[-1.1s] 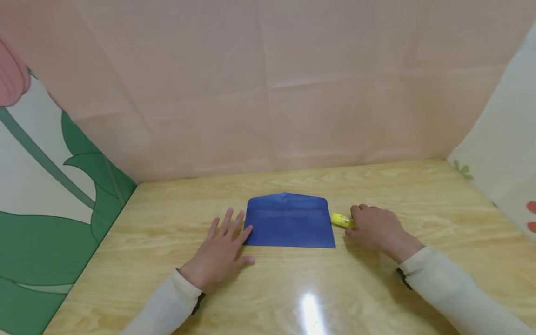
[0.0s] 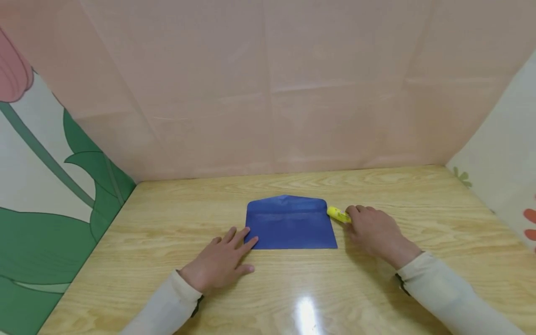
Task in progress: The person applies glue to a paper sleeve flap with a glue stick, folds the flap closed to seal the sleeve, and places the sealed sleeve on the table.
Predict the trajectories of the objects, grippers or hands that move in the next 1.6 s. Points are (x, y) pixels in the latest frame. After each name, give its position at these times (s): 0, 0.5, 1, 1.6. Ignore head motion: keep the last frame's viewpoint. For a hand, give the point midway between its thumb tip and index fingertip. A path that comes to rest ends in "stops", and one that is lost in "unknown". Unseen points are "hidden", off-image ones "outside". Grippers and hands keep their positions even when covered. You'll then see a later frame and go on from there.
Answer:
yellow glue stick: (345, 218) (332, 223) (316, 234) (296, 247)
yellow glue stick cap: (332, 211) (317, 220) (299, 232) (277, 248)
left hand: (266, 252) (266, 252) (268, 250) (292, 251)
right hand: (359, 221) (344, 224) (327, 235) (304, 249)

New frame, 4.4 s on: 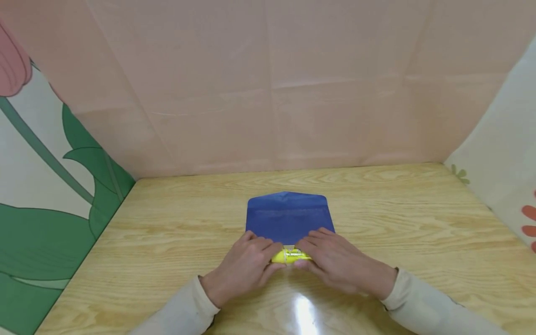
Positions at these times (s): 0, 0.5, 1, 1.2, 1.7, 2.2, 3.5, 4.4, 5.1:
yellow glue stick: (294, 255) (308, 237) (307, 241) (306, 242) (306, 244) (306, 245) (306, 247) (297, 254) (293, 256)
yellow glue stick cap: (277, 257) (267, 242) (268, 238) (266, 238) (258, 236) (236, 231) (234, 238) stops
left hand: (293, 257) (280, 244) (281, 237) (281, 236) (271, 240) (248, 234) (247, 238) (299, 255) (301, 260)
right hand: (307, 261) (320, 244) (317, 248) (317, 248) (318, 250) (318, 252) (317, 253) (305, 258) (300, 260)

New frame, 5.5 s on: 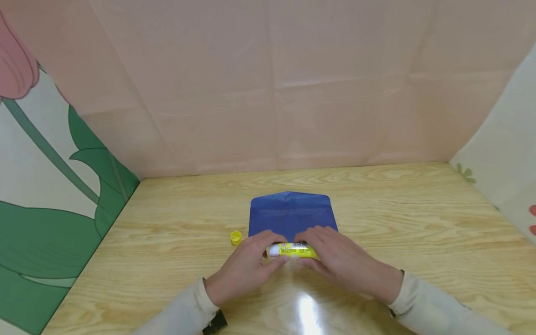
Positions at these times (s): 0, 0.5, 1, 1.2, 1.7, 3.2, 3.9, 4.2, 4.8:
yellow glue stick: (292, 250) (286, 240) stops
left hand: (298, 255) (290, 244) (291, 247) (291, 248) (292, 248) (295, 248) (291, 240) stops
right hand: (307, 253) (312, 242) (314, 246) (314, 246) (314, 245) (324, 245) (314, 239) stops

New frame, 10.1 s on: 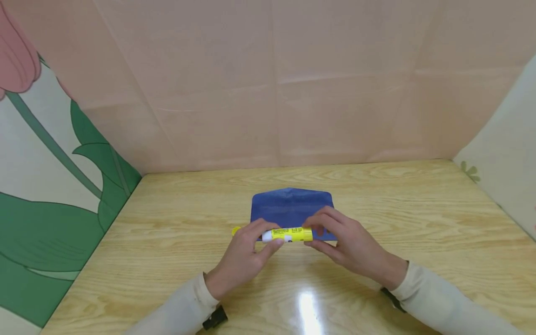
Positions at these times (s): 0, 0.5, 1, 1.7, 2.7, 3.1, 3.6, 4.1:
yellow glue stick: (288, 234) (289, 235) (289, 236) (290, 238) (290, 239) (290, 240) (296, 247) (305, 260)
left hand: (294, 238) (294, 239) (295, 242) (295, 243) (295, 245) (295, 247) (304, 255) (311, 266)
right hand: (315, 237) (315, 238) (315, 238) (317, 241) (320, 242) (316, 247) (313, 258) (309, 268)

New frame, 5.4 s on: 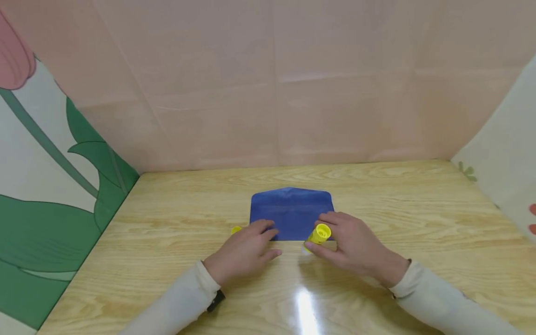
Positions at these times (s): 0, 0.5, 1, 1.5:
yellow glue stick: (317, 238) (313, 238) (309, 234) (280, 228)
blue paper sleeve: (292, 215) (295, 221) (295, 231) (297, 238)
left hand: (289, 241) (287, 252) (287, 268) (287, 277)
right hand: (320, 242) (319, 242) (316, 239) (290, 236)

